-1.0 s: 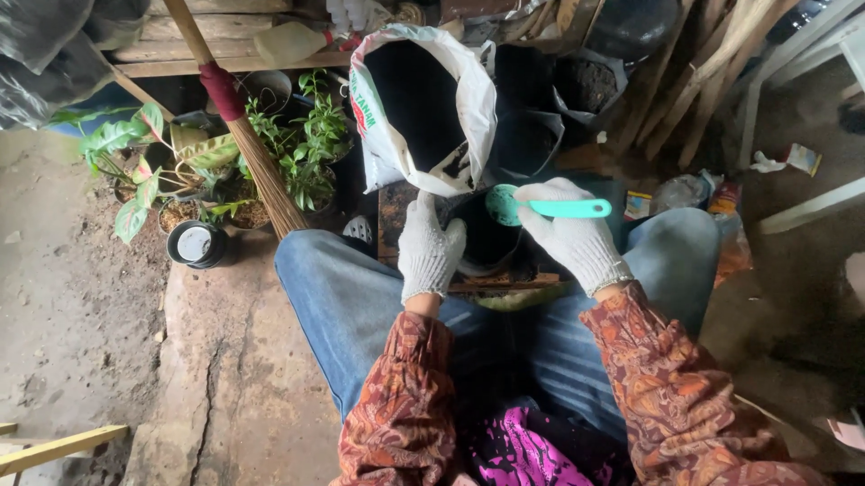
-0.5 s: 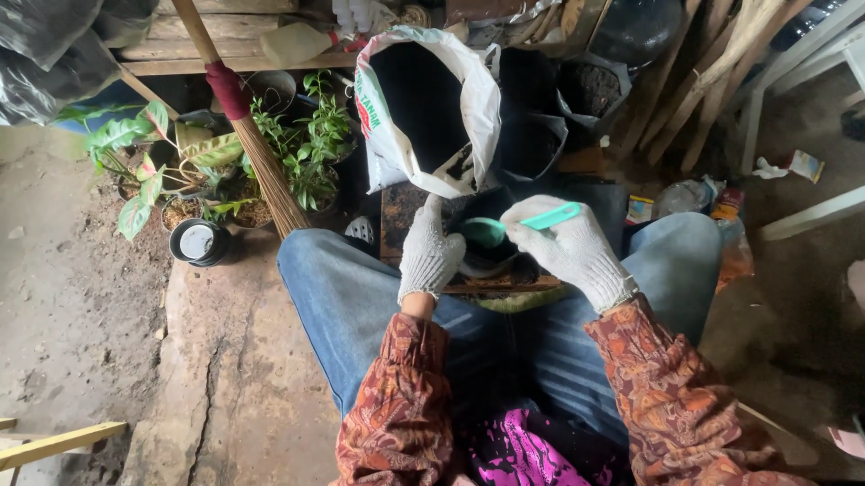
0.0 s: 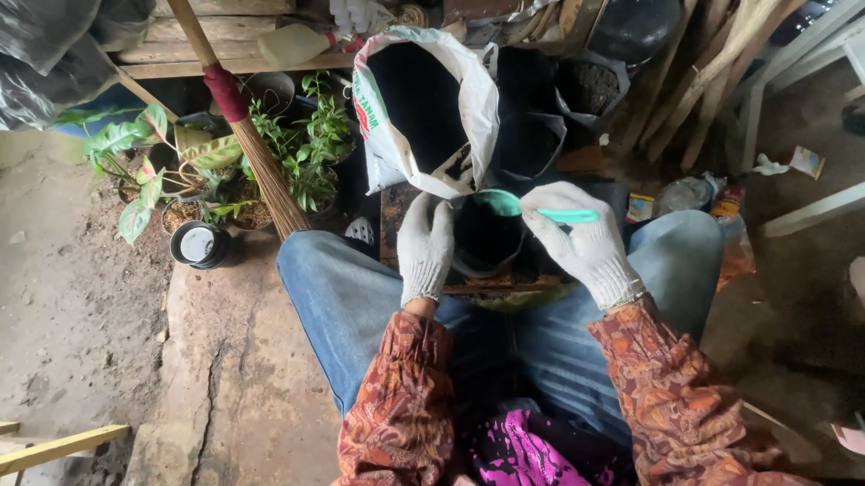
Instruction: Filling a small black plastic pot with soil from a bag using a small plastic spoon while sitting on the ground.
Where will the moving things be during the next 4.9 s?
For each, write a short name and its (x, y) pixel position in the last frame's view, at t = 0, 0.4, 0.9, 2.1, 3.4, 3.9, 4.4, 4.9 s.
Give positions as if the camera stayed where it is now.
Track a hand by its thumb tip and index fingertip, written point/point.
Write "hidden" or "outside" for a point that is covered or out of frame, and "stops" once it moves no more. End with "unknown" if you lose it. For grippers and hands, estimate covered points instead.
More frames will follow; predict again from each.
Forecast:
turquoise plastic spoon: (538, 212) (532, 221) (526, 221) (539, 222) (536, 227) stops
left hand: (444, 208)/(439, 186) (441, 210)/(456, 206) (434, 212)/(452, 207) (438, 214)/(457, 208) (454, 212)/(456, 207) (480, 232)/(460, 198) (456, 228)/(456, 197) (446, 220)/(453, 200)
right hand: (526, 215)/(519, 207) (519, 223)/(515, 219) (508, 214)/(505, 219) (514, 220)/(513, 215) (523, 224)/(521, 212) (515, 227)/(518, 218) (515, 232)/(512, 227) (519, 228)/(512, 218)

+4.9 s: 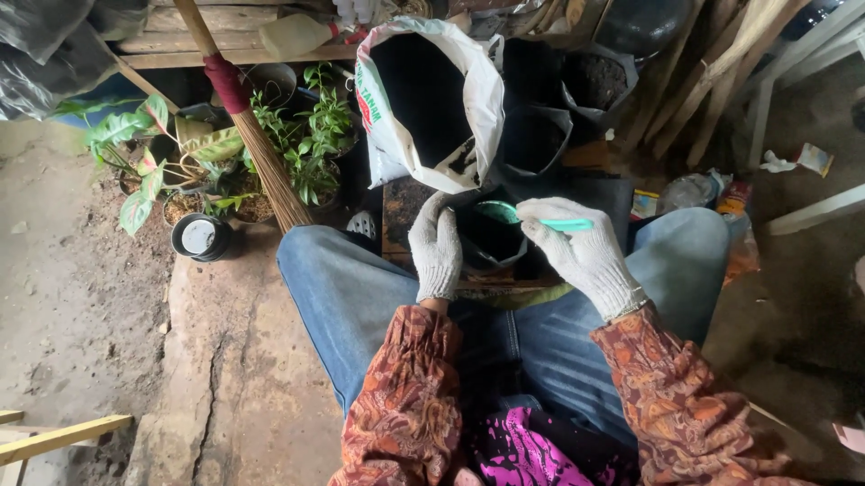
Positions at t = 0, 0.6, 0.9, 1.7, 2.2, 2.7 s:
left hand: (447, 213)/(455, 194) (453, 227)/(455, 199) (461, 220)/(470, 213) (459, 227)/(469, 206) (461, 224)/(465, 203) (461, 220)/(465, 198)

